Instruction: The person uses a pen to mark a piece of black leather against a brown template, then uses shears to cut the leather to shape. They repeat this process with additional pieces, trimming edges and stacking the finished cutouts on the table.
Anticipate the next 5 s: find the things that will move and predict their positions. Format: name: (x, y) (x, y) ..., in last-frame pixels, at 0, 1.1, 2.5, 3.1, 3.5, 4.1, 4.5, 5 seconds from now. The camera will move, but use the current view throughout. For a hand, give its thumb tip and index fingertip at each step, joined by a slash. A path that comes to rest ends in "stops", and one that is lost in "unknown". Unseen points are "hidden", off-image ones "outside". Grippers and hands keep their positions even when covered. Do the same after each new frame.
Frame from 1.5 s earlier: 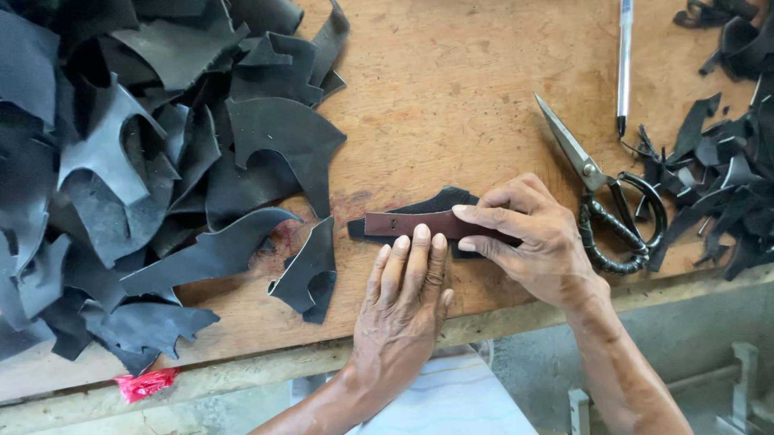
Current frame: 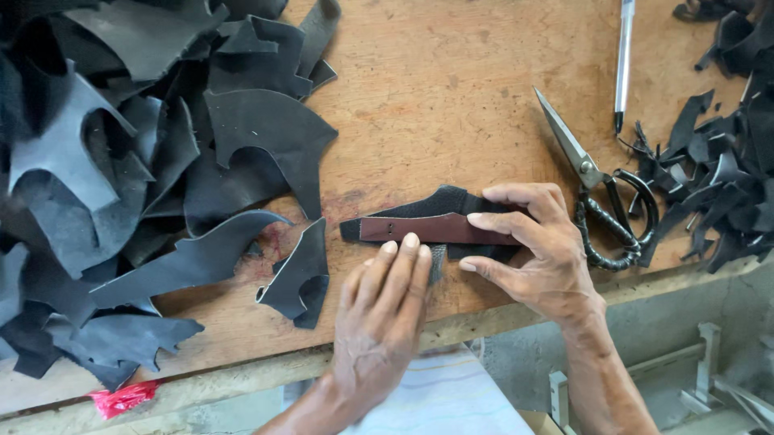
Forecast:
left hand: (422, 296)/(422, 250) (448, 298)/(449, 248) (443, 294)/(440, 244) (440, 290)/(439, 238) (446, 294)/(449, 239) (425, 285)/(436, 245) (423, 288)/(437, 244) (472, 296)/(479, 238)
right hand: (465, 266)/(476, 220) (511, 275)/(537, 194) (451, 249)/(435, 213) (488, 261)/(494, 193) (505, 270)/(526, 215) (461, 274)/(488, 203) (467, 269)/(492, 202) (542, 247)/(546, 193)

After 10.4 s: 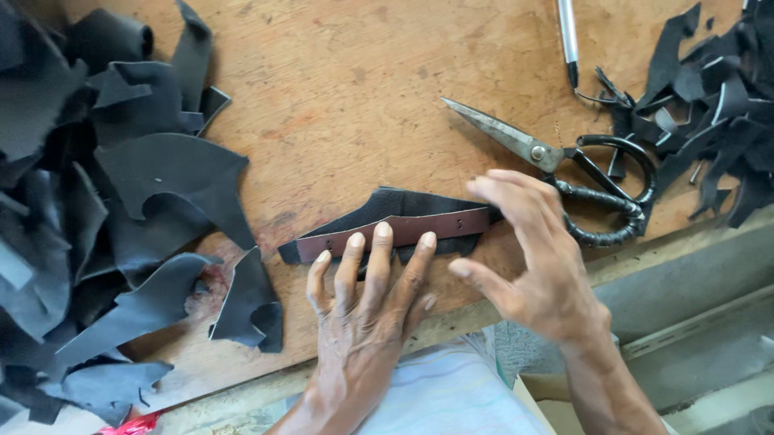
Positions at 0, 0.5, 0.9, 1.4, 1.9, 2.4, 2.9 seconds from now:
silver pen: (568, 36) (568, 36) (568, 36) (568, 36) (568, 36) (568, 36) outside
left hand: (430, 296)/(429, 244) (398, 298)/(377, 250) (398, 309)/(395, 267) (377, 298)/(378, 269) (395, 295)/(389, 266) (398, 306)/(412, 241) (438, 292)/(432, 235)
right hand: (454, 265)/(483, 184) (446, 267)/(413, 227) (410, 241)/(411, 229) (414, 266)/(407, 229) (415, 268)/(409, 228) (436, 267)/(396, 218) (546, 44)/(562, 26)

